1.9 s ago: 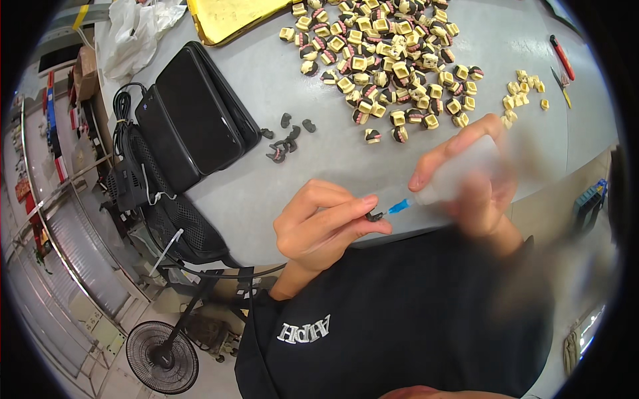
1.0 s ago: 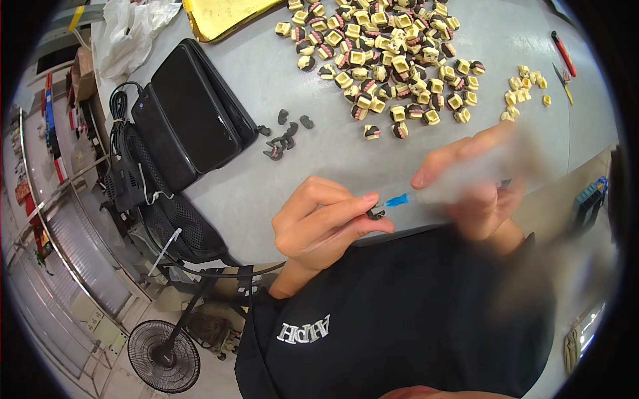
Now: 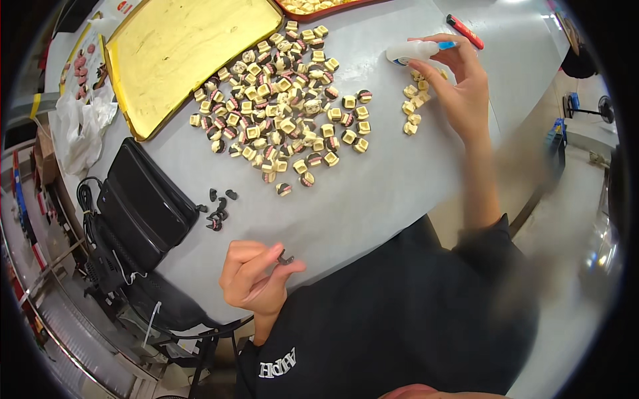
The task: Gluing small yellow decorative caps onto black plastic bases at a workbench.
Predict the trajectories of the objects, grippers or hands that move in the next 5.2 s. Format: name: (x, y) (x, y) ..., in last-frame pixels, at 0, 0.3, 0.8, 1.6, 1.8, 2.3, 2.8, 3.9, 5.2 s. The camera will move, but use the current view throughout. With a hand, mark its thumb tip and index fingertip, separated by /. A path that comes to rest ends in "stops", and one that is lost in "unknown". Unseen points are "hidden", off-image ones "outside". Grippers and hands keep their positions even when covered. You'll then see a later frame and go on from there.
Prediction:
glue bottle with blue needle tip: (414, 51) (406, 51) (406, 51) (406, 51) (406, 51) (406, 51) (406, 51) (406, 51) (394, 59)
black curved plastic base: (285, 258) (285, 260) (290, 259) (304, 260) (305, 256) (315, 237) (311, 200) hidden hidden
small yellow cap: hidden (415, 88) (412, 138) (306, 256) (311, 254) (321, 237) (310, 206) hidden hidden
left hand: (308, 263)/(278, 247) (309, 263)/(277, 246) (311, 261)/(280, 245) (319, 267)/(299, 248) (319, 266)/(300, 242) (309, 269)/(273, 249) (271, 249)/(244, 242) (240, 225)/(237, 221) (243, 243)/(224, 228)
right hand: (423, 62)/(436, 38) (435, 93)/(430, 87) (413, 151)/(409, 134) (316, 257)/(305, 231) (316, 261)/(303, 233) (321, 240)/(302, 222) (320, 219)/(316, 191) (459, 106)/(471, 86) (392, 74)/(404, 50)

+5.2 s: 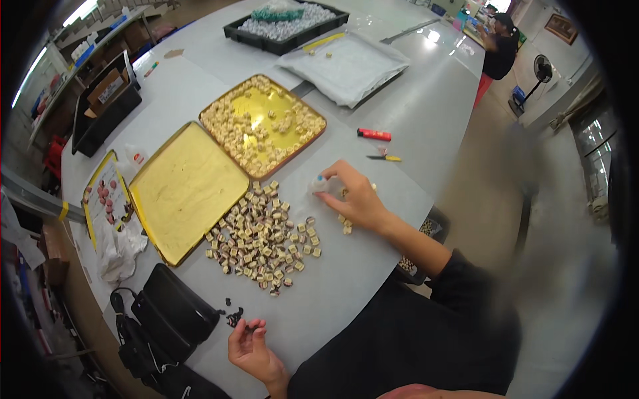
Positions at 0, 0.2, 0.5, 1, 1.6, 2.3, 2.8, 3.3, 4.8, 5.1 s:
glue bottle with blue needle tip: (321, 187) (325, 197) (296, 259) (295, 273) (292, 279) (294, 279) (305, 285) (303, 284) (301, 176) (301, 176)
black curved plastic base: (250, 328) (258, 328) (273, 325) (288, 325) (293, 325) (293, 325) (293, 324) hidden (279, 326) (284, 325)
small yellow cap: hidden hidden hidden hidden hidden hidden hidden hidden (342, 211) (313, 267)
left hand: (255, 326)/(240, 317) (264, 327)/(251, 322) (281, 323)/(264, 316) (302, 327)/(282, 316) (306, 329)/(286, 314) stops
right hand: (328, 194)/(329, 175) (325, 210)/(325, 187) (312, 266)/(301, 248) (315, 265)/(306, 254) (315, 272)/(304, 259) (317, 271)/(306, 256) (328, 288)/(318, 262) (332, 295)/(322, 266) (344, 215)/(344, 204) (320, 267)/(311, 255)

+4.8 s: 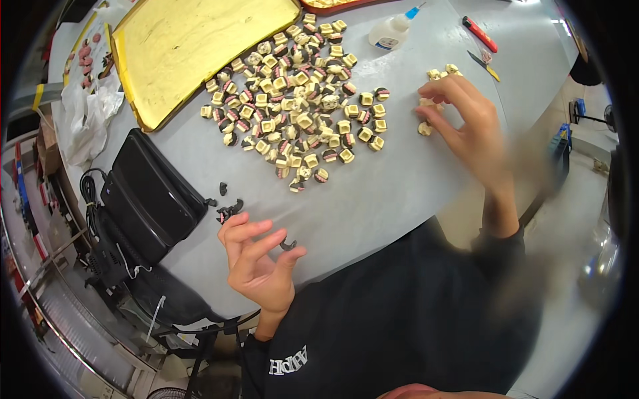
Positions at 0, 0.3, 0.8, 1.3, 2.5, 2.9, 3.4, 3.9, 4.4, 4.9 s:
glue bottle with blue needle tip: (390, 32) (390, 32) (390, 32) (390, 32) (390, 32) (390, 32) (385, 32) (375, 130) (344, 190) (332, 196)
black curved plastic base: (288, 245) (296, 246) (305, 247) (314, 249) hidden hidden hidden hidden hidden hidden
small yellow cap: (424, 104) (372, 176) (313, 238) (321, 250) hidden hidden hidden hidden hidden hidden
black curved plastic base: hidden hidden (232, 208) (232, 208) (232, 208) (238, 215) (239, 247) (263, 244) (276, 246) (292, 240)
left hand: (312, 247)/(286, 235) (317, 247)/(291, 235) (323, 254)/(300, 237) (327, 258)/(306, 239) (245, 211)/(233, 200) (243, 213)/(233, 205) (247, 248)/(241, 240) (290, 245)/(259, 246) (317, 249)/(266, 247) (328, 247)/(278, 247)
right hand: (425, 111)/(432, 97) (382, 179)/(377, 157) (326, 239)/(309, 200) (329, 257)/(303, 218) (357, 149)/(351, 134) (433, 77)/(438, 51) (391, 45)/(390, 17) (379, 142)/(359, 108) (361, 214)/(350, 154) (356, 204)/(348, 156)

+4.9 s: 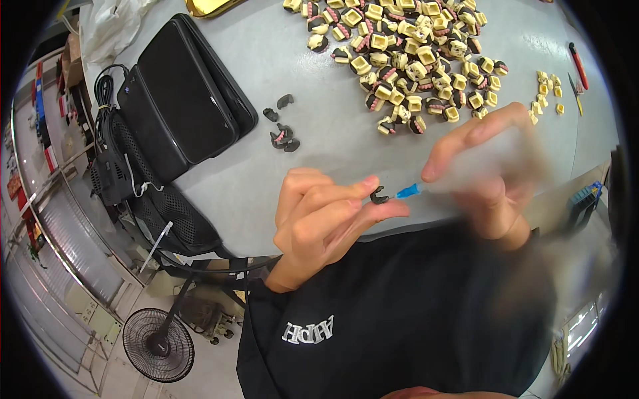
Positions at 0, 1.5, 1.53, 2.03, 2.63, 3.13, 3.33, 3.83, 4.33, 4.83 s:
glue bottle with blue needle tip: (475, 165) (469, 179) (468, 179) (544, 132) (547, 40) stops
black curved plastic base: (378, 197) (382, 199) (382, 200) (376, 199) (382, 200) (386, 202) (384, 211) (386, 214) (389, 217) (395, 229)
small yellow cap: hidden hidden hidden hidden (521, 123) (523, 120) (517, 120) (415, 207) (399, 214) (402, 227)
right hand: (505, 188)/(479, 121) (482, 210)/(485, 138) (481, 211)/(484, 140) (558, 164)/(552, 99) (557, 62)/(572, 50) (522, 132)/(528, 119) (522, 132)/(526, 121) (425, 212)/(415, 177) (407, 219)/(396, 181) (408, 228)/(395, 171)

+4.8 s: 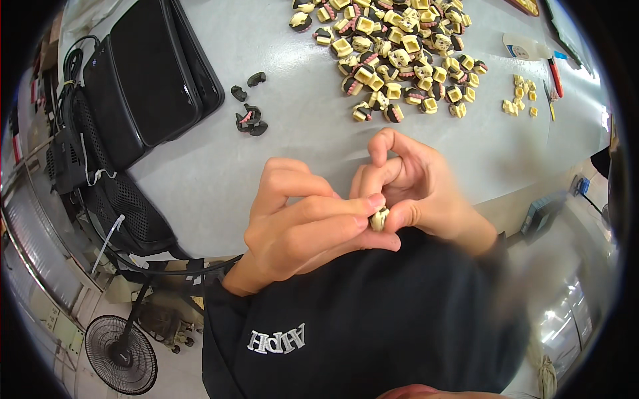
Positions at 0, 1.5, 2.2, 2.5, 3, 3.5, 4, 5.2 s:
glue bottle with blue needle tip: (527, 48) (527, 48) (544, 77) (383, 176) (397, 76) (467, 125) (539, 125) (494, 101)
black curved plastic base: hidden hidden (269, 166) (247, 165) (272, 160) (311, 159) (327, 151) hidden
pile of assembled yellow and black pieces: (395, 46) (395, 46) (395, 46) (395, 46) (379, 14) (369, 16) stops
left hand: (380, 237)/(364, 214) (274, 128)/(263, 109) (234, 162)/(274, 151) (206, 148)/(236, 153) (228, 166)/(257, 152) (305, 168)/(305, 135) (324, 163)/(326, 129) (308, 166)/(305, 137)
right hand: (385, 221)/(370, 160) (553, 93)/(576, 90) (527, 76)/(536, 62) (389, 196)/(379, 161) (394, 102)/(380, 61) (465, 147)/(444, 111) (512, 142)/(490, 76) (561, 128)/(572, 126)

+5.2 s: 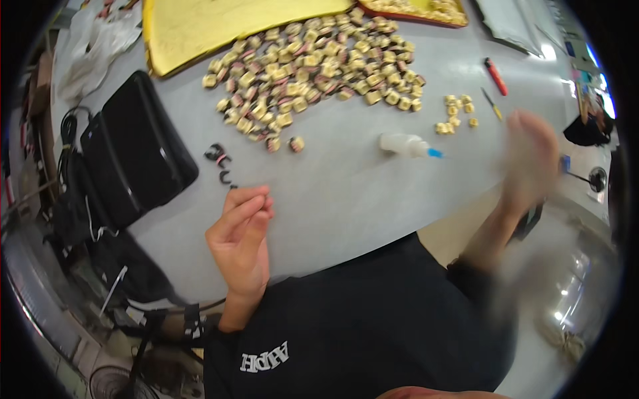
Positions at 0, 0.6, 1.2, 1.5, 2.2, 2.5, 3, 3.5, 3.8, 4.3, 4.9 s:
glue bottle with blue needle tip: (405, 146) (405, 146) (405, 146) (405, 146) (405, 146) (405, 146) (420, 134) (388, 189) (385, 181) (377, 187) (378, 186)
black curved plastic base: hidden hidden hidden hidden (250, 218) (245, 220) (283, 237) (297, 240) (309, 244) stops
small metal blade: hidden (337, 152) (332, 113) (343, 142) (489, 98) (484, 101) stops
left hand: (266, 218)/(260, 196) (258, 224)/(255, 206) (260, 226)/(258, 207) (259, 229)/(249, 209) (249, 242)/(241, 206) (250, 244)/(223, 196) (295, 248)/(251, 204) (308, 245)/(281, 217) (316, 254)/(292, 219) (322, 256)/(297, 225) (323, 257)/(299, 227)
right hand: (503, 130)/(515, 123) (357, 163)/(356, 149) (358, 132)/(350, 121) (363, 155)/(356, 144) (501, 109)/(505, 101) (487, 127)/(506, 105) (409, 149)/(428, 103) (428, 180)/(401, 149) (423, 175)/(389, 157) (426, 185)/(383, 162) (428, 187)/(387, 161)

